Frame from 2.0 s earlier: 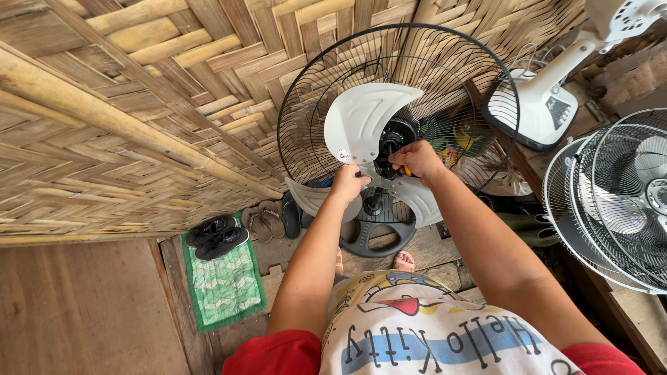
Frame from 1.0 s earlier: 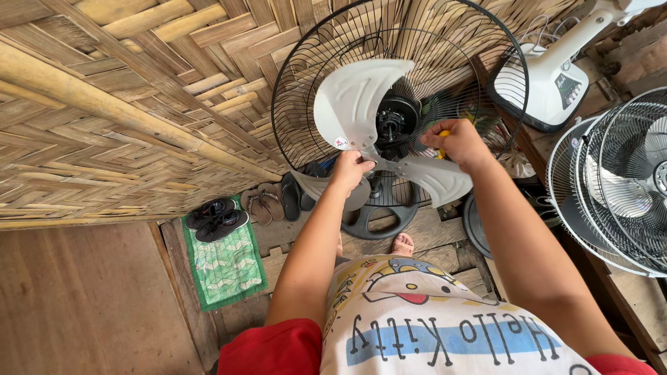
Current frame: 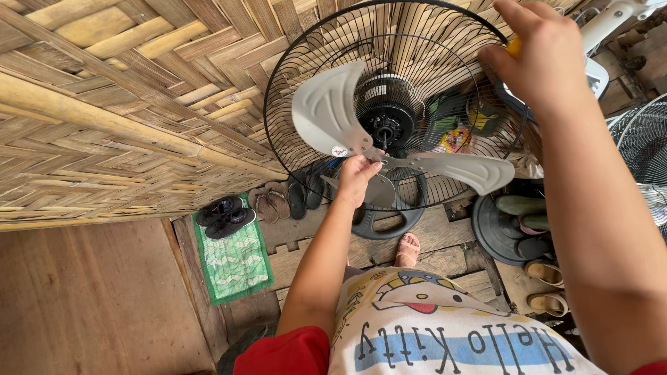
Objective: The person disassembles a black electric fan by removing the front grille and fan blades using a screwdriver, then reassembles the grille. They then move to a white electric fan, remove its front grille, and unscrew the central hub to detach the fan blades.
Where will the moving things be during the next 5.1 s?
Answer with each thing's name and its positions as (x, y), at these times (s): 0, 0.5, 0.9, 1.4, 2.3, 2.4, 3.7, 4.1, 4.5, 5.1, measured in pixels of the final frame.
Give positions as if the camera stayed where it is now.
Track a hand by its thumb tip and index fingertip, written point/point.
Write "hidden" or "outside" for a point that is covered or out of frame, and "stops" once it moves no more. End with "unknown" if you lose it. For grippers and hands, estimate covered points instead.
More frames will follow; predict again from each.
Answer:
yellow and black screwdriver: (515, 49) (531, 71) (533, 80) (540, 114) (537, 131) (537, 127) (521, 126) (520, 132) (520, 137) (522, 140)
left hand: (381, 165)/(380, 158) (379, 162)/(376, 149) (384, 170)/(384, 159) (380, 172)/(379, 162) (382, 173)/(379, 167) (382, 174)/(379, 166) (374, 173)/(372, 166) (373, 170)/(371, 162) (372, 168)/(370, 170) (372, 168)/(367, 174)
right hand: (486, 54)/(498, 11) (478, 42)/(471, 34) (502, 60)/(498, 53) (503, 87)/(498, 85) (521, 116)/(526, 117) (523, 113)/(527, 114) (506, 104)/(507, 104) (505, 109)/(507, 111) (505, 113)/(508, 115) (503, 115)/(509, 119)

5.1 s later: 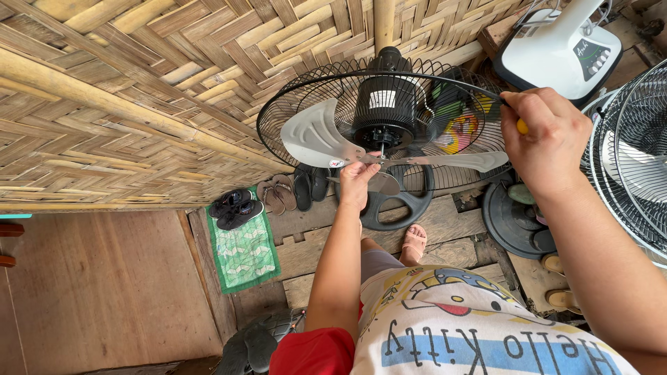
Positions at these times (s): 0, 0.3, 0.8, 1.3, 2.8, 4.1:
yellow and black screwdriver: (524, 128) (522, 126) (535, 115) (425, 105) (421, 108) (417, 111)
left hand: (377, 167)/(373, 173) (378, 170)/(375, 159) stops
right hand: (504, 104)/(509, 108) (504, 104)/(507, 107) (531, 77)/(556, 33) (436, 92)/(443, 45) (434, 108)/(442, 68) (427, 107)/(432, 65)

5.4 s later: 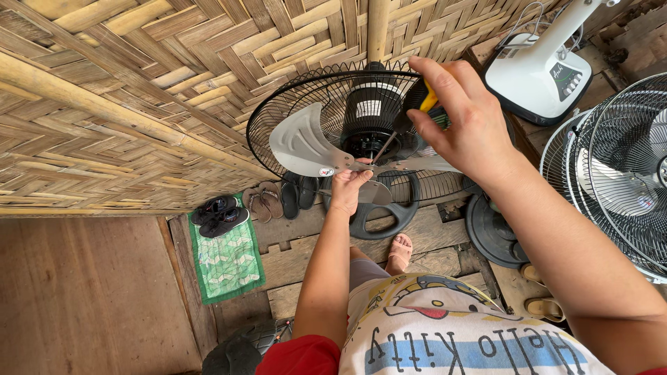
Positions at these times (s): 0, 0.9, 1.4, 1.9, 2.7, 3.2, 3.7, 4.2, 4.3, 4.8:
yellow and black screwdriver: (406, 117) (405, 118) (403, 118) (404, 115) (403, 129) (409, 129) (422, 144) (424, 142) (426, 142) (433, 140)
silver three-blade fan propeller: (371, 167) (373, 168) (374, 169) (376, 167) (379, 168) (385, 173) (399, 181) stops
black pedestal fan: (370, 133) (370, 133) (370, 133) (370, 133) (370, 133) (381, 141) (388, 146) (387, 140) (388, 138) (393, 141)
left hand: (371, 173)/(369, 163) (374, 172)/(371, 162) (373, 173)/(370, 162) (375, 172)/(373, 161) (378, 171)/(377, 162) (392, 178)/(389, 168) (401, 187)/(400, 176) (406, 184)/(400, 173) stops
right hand: (412, 115)/(415, 59) (427, 110)/(420, 71) (409, 109)/(425, 73) (412, 100)/(429, 66) (410, 124)/(420, 91) (402, 113)/(411, 100) (411, 149)/(410, 131) (413, 116)/(426, 120) (416, 115)/(429, 119) (426, 104)/(437, 115)

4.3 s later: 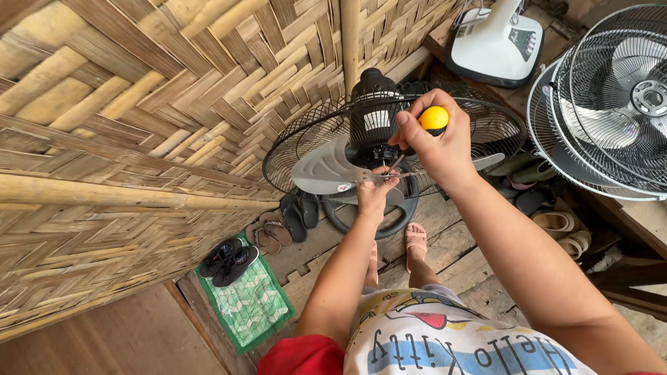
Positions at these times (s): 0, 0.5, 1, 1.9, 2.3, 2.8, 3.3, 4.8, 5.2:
yellow and black screwdriver: (415, 141) (421, 138) (443, 137) (471, 125) (465, 123) (463, 139) (466, 154) outside outside
silver three-blade fan propeller: (386, 176) (386, 173) (391, 167) (371, 157) (365, 147) (357, 122) (343, 113) (423, 46) (423, 46)
black pedestal fan: (376, 144) (382, 144) (389, 144) (373, 143) (381, 160) (369, 141) (356, 129) outside outside
left hand: (398, 179)/(391, 169) (398, 178)/(391, 167) (400, 175)/(397, 164) (376, 178)/(366, 157) (312, 155)/(316, 153) (381, 115)/(379, 112) (344, 100)/(338, 86) outside outside
right hand: (400, 115)/(414, 118) (409, 103)/(421, 112) (444, 100)/(457, 99) (465, 70)/(470, 56) (438, 96)/(443, 60) (441, 106)/(453, 68) (446, 122)/(456, 91) outside outside

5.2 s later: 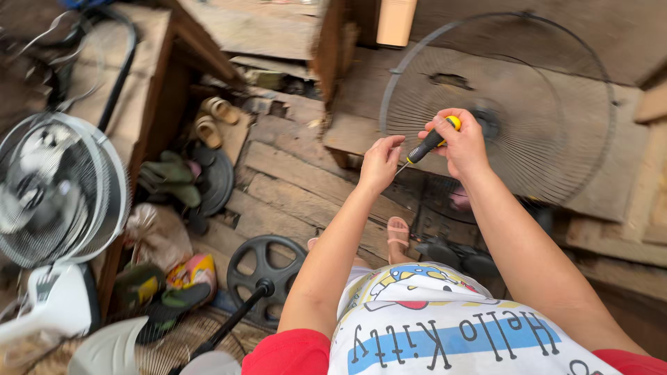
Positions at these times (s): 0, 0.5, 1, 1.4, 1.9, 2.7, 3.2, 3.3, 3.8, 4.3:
yellow and black screwdriver: (424, 147) (448, 134) (431, 128) (452, 116) (550, 62) (422, 85) (277, 113) (251, 125) (164, 174) outside
black front fan grille: (484, 120) (484, 120) (371, 95) (384, 84) (491, 34) outside outside outside outside outside
left hand: (399, 149)/(401, 138) (426, 140)/(420, 123) (430, 165)/(425, 140) (432, 163)/(442, 133) (494, 106)/(487, 100) (209, 33)/(227, 49) (9, 215)/(55, 208) outside/(27, 227) outside outside/(9, 358)
right hand: (438, 117)/(440, 115) (478, 103)/(476, 108) (470, 111)/(461, 118) (495, 92)/(489, 101) (619, 24)/(598, 34) (471, 47)/(455, 59) (298, 55)/(284, 71) (267, 65)/(256, 80) (128, 114)/(142, 125) outside

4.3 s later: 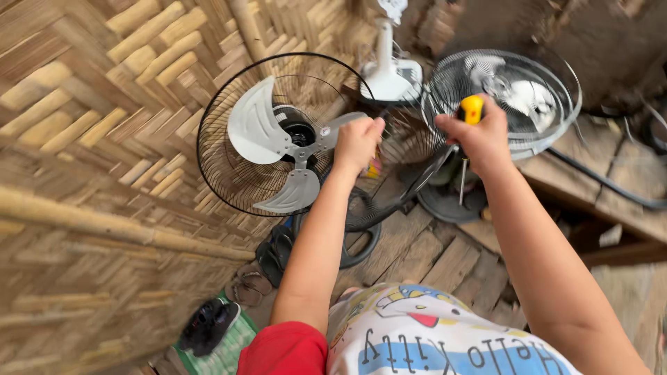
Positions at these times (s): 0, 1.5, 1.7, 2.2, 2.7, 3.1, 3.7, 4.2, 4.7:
yellow and black screwdriver: (467, 144) (410, 77) (398, 76) (387, 80) (388, 80) (391, 84) (389, 82) stops
black front fan grille: (401, 182) (318, 143) (315, 144) (304, 138) stops
left hand: (382, 121)/(377, 140) (217, 61)/(220, 81) (213, 63)/(213, 77) (206, 59)/(201, 71) (214, 59)/(206, 72) (216, 62)/(208, 74) (214, 64)/(206, 78) stops
right hand: (440, 119)/(459, 113) (384, 47)/(394, 49) (371, 39)/(386, 43) (365, 45)/(377, 48) (367, 45)/(376, 46) (369, 49)/(381, 52) (366, 46)/(378, 48) (360, 45)/(372, 49) (362, 46)/(372, 48)

